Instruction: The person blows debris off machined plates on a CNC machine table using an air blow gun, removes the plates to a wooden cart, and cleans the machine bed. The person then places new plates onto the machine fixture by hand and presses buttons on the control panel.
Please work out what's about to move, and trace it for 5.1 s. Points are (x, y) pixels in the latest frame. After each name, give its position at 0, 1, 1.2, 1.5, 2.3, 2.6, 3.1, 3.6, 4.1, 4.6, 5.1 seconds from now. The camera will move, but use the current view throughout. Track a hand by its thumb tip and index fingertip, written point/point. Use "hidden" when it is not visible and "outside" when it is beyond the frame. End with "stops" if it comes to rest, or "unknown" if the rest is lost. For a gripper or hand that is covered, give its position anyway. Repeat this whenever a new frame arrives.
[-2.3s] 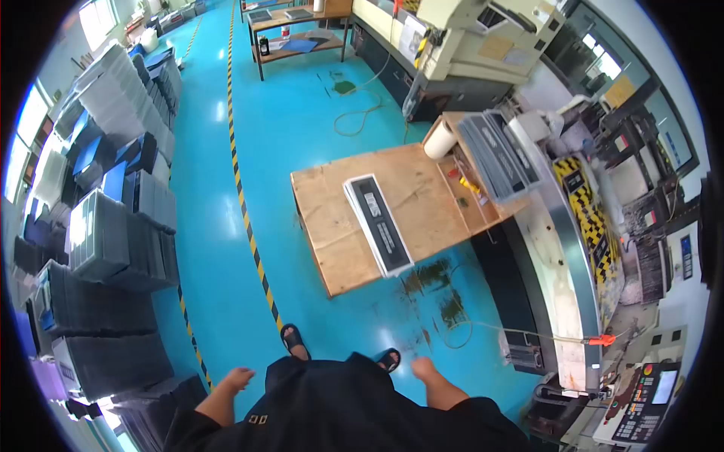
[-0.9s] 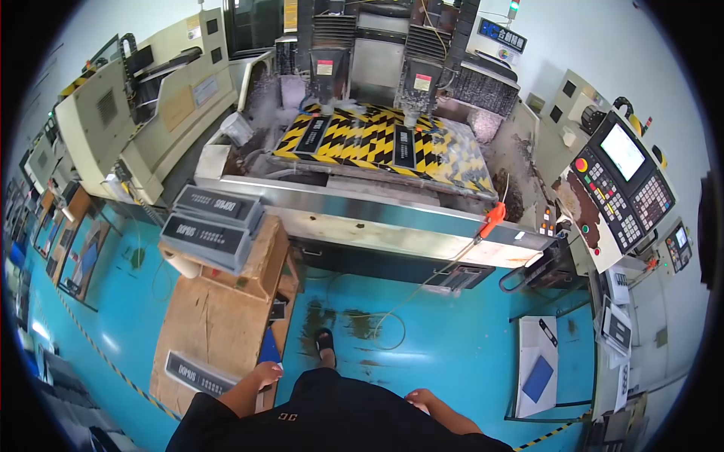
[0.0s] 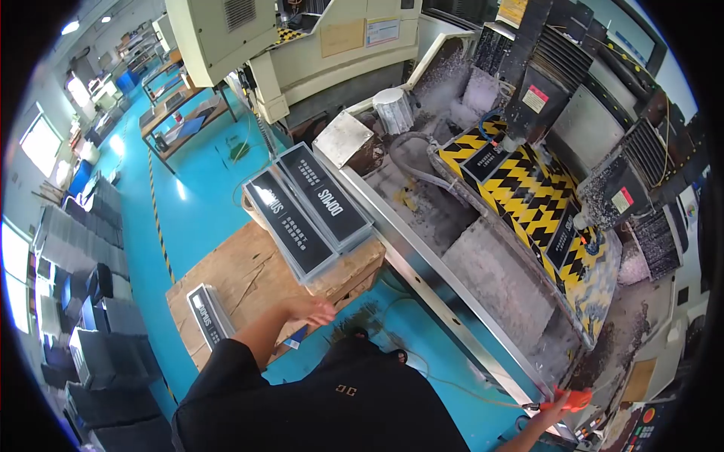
orange air blow gun: (571, 401) (579, 391) (577, 385) stops
left hand: (329, 310)/(332, 310) (421, 263)/(418, 220) (420, 269)/(420, 220) (418, 270)/(420, 221) stops

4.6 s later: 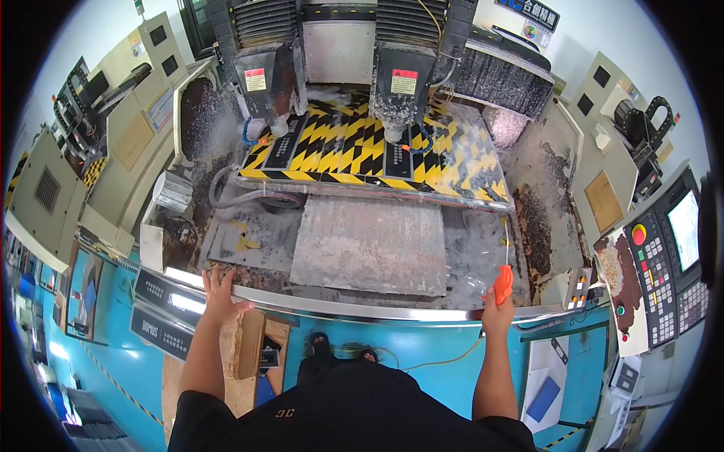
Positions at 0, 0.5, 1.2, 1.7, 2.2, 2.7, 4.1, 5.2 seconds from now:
orange air blow gun: (503, 284) (503, 283) (503, 282) (504, 282) (503, 282) (504, 278) (504, 257) (442, 393)
clear plastic scrap strip: hidden hidden hidden hidden (343, 178) (294, 136) (190, 94) hidden
right hand: (492, 288)/(495, 286) (490, 288)/(493, 289) (490, 287)/(492, 290) (490, 288)/(492, 290) (489, 289)/(492, 288) (492, 284)/(495, 282) (495, 263)/(493, 268) (440, 403)/(439, 388)

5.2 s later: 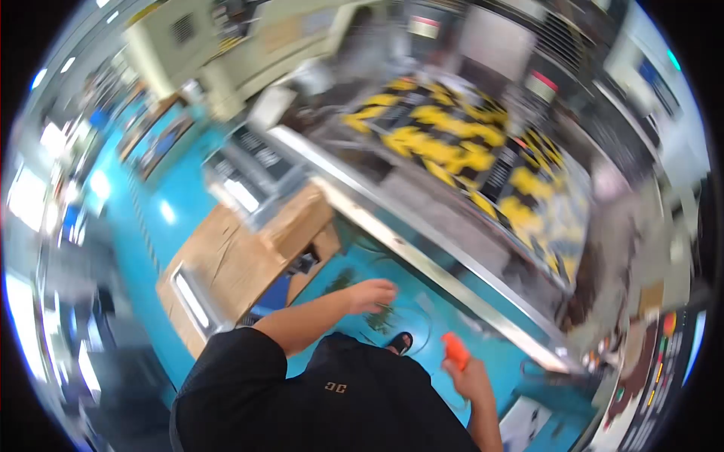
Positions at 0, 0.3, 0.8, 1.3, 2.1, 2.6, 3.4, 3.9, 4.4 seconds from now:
orange air blow gun: (456, 350) (285, 370) (327, 313) (489, 300) (489, 300) (489, 300) hidden hidden hidden
orange air blow gun: hidden hidden hidden (172, 76) (172, 76) (172, 76) (172, 76) (175, 75) (141, 75)
left hand: (386, 294)/(389, 293) (245, 371)/(247, 372) (244, 430)/(238, 413) outside/(234, 447) (133, 385)/(136, 384) (111, 318)/(115, 320) (111, 218)/(113, 221) (122, 138)/(124, 139) (142, 87)/(144, 86)
right hand: (444, 364)/(450, 352) (303, 381)/(317, 371) (363, 309)/(378, 308) (327, 392)/(331, 389) (42, 324)/(36, 322) (32, 247)/(29, 246) (112, 136)/(115, 134) (172, 82)/(178, 76) (141, 77)/(146, 74)

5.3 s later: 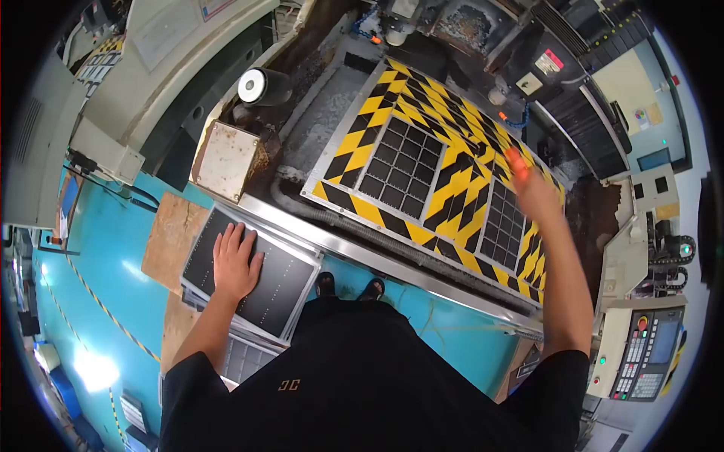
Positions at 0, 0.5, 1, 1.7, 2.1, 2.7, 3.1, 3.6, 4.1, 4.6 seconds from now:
orange air blow gun: (517, 165) (439, 199) (546, 193) (540, 286) (515, 291) (521, 270) (552, 329) (552, 329) (552, 329) hidden
machined black grid plate: (402, 167) (402, 167) (402, 167) (402, 167) (402, 167) (402, 167) (402, 167) (405, 167) (444, 181) (210, 371)
machined black grid plate: (503, 226) (503, 226) (503, 226) (503, 226) (503, 226) (503, 226) (503, 226) (505, 225) (443, 181) (207, 363)
left hand: (259, 256)/(252, 234) (259, 255)/(253, 232) (259, 254)/(253, 231) (260, 253)/(255, 230) (259, 254)/(254, 232) (290, 265)/(286, 252) (375, 201)/(366, 189) (376, 170)/(370, 175) (436, 194)/(425, 171) (233, 418)/(203, 396)
right hand: (494, 212)/(500, 205) (446, 210)/(458, 206) (567, 222)/(579, 204) (545, 303)/(557, 297) (524, 297)/(534, 301) (527, 277)/(532, 279) (586, 292)/(592, 288) (520, 255)/(518, 263) (482, 226)/(477, 220) (416, 328)/(406, 315)

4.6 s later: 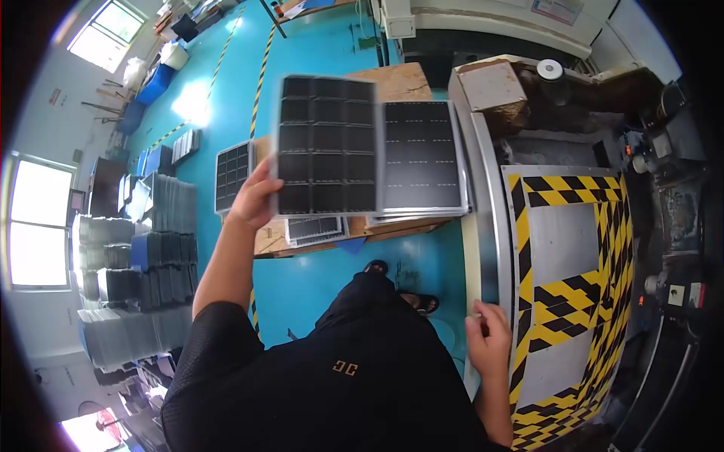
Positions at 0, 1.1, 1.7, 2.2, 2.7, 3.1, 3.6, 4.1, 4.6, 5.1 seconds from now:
orange air blow gun: hidden (383, 383) (594, 328) (565, 286) (547, 384) (535, 419) (526, 425) (541, 424) (554, 423) (514, 441)
machined black grid plate: (327, 147) (323, 205) stops
left hand: (283, 186)/(291, 153) (378, 184)/(388, 177) (427, 170)/(435, 145) (426, 169)/(437, 144) (423, 167)/(432, 143) (421, 165)/(433, 143) (437, 170)/(445, 150) unknown
right hand: (470, 320)/(478, 302) (376, 393)/(408, 397) (572, 328)/(570, 339) (545, 300)/(551, 307) (520, 397)/(526, 407) (509, 428)/(511, 439) (506, 431)/(505, 433) unknown

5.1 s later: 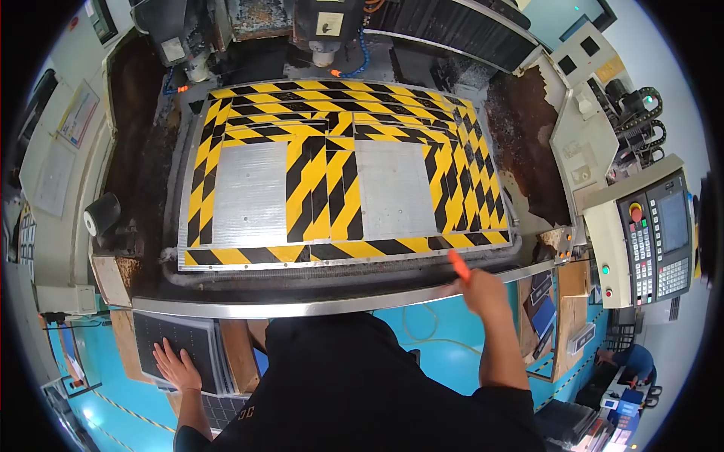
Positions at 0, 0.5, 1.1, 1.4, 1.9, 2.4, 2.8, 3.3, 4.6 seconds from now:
orange air blow gun: (459, 267) (342, 250) (307, 205) (411, 208) (329, 380) (269, 403) (275, 412) (488, 290) hidden
black plate with white dashes: (178, 353) (178, 353) (178, 353) (178, 353) (178, 353) (182, 357) (154, 424) (188, 355) (396, 181)
left hand: (179, 351)/(162, 340) (183, 354)/(162, 341) (183, 352)/(163, 341) (183, 353)/(163, 341) (195, 374)/(177, 360) (191, 396)/(196, 397) (171, 435)/(170, 428) (178, 405)/(178, 397) (200, 390)/(207, 398)
right hand: (453, 284)/(465, 285) (354, 258)/(371, 251) (302, 229)/(318, 227) (403, 222)/(413, 227) (342, 419)/(349, 391) (270, 420)/(279, 405) (280, 421)/(281, 411) (487, 276)/(509, 262) (427, 190)/(426, 188)

